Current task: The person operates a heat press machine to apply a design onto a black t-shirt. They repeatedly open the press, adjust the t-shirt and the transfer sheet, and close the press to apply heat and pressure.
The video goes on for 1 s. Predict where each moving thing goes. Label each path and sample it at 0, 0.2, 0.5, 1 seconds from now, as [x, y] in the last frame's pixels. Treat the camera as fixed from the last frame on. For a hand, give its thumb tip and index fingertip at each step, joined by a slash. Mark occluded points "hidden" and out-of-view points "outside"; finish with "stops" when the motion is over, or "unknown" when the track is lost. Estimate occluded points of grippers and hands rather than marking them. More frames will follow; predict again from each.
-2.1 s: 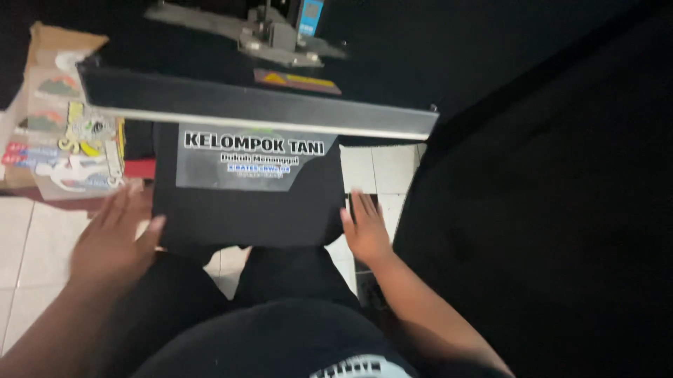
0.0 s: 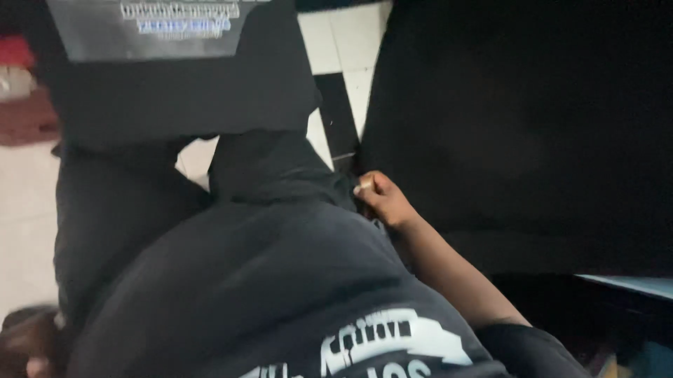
wooden stool: [363, 208] [353, 191] [354, 191] [358, 190]
right hand: [352, 192]/[357, 184] [342, 200]/[348, 178] [352, 193]/[339, 173] [312, 115]/[311, 84]

